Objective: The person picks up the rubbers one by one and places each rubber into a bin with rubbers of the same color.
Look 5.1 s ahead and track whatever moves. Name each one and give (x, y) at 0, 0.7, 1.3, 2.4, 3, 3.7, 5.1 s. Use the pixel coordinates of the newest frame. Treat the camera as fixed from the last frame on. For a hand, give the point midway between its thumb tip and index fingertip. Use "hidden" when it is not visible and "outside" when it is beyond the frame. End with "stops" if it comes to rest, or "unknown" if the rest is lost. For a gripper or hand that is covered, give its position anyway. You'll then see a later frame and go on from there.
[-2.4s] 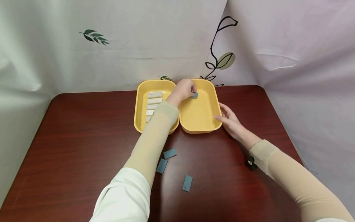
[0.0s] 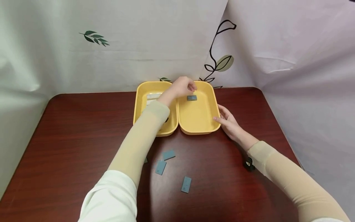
blue rubber: (145, 159) (145, 159) (145, 159) (145, 159) (142, 157) (140, 157) (152, 153)
left hand: (192, 90) (176, 95) (159, 119) (144, 155) (140, 157) (137, 159) (147, 155)

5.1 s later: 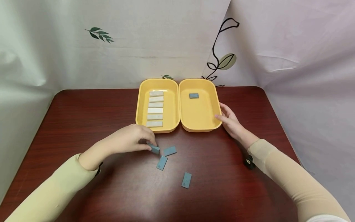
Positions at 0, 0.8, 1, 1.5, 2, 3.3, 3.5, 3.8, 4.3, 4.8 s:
blue rubber: (154, 149) (175, 119) (179, 111) (190, 101) (195, 97) (196, 100) (195, 101) stops
left hand: (149, 151) (171, 120) (175, 111) (187, 99) (192, 95) (194, 98) stops

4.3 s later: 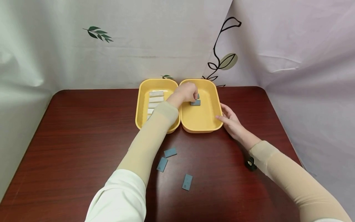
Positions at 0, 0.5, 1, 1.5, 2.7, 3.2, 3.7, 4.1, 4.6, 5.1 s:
left hand: (192, 100) (192, 99) (192, 100) (194, 102) (193, 97) (188, 96) (178, 113) (173, 133) (171, 148) (170, 152)

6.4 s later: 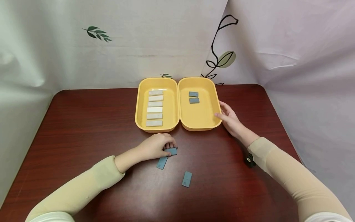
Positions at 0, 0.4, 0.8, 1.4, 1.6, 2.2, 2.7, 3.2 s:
blue rubber: (171, 152) (171, 153) (174, 155) (181, 138) (184, 128) (193, 108) (196, 105) (195, 102)
left hand: (171, 153) (170, 155) (173, 157) (181, 140) (185, 128) (194, 107) (197, 104) (195, 100)

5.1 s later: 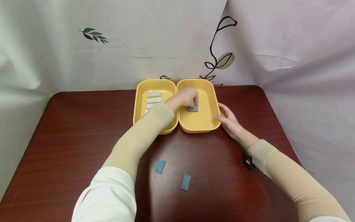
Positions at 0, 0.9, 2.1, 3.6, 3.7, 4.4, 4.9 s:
left hand: (192, 105) (194, 109) (194, 110) (194, 107) (193, 105) (182, 101) (173, 120)

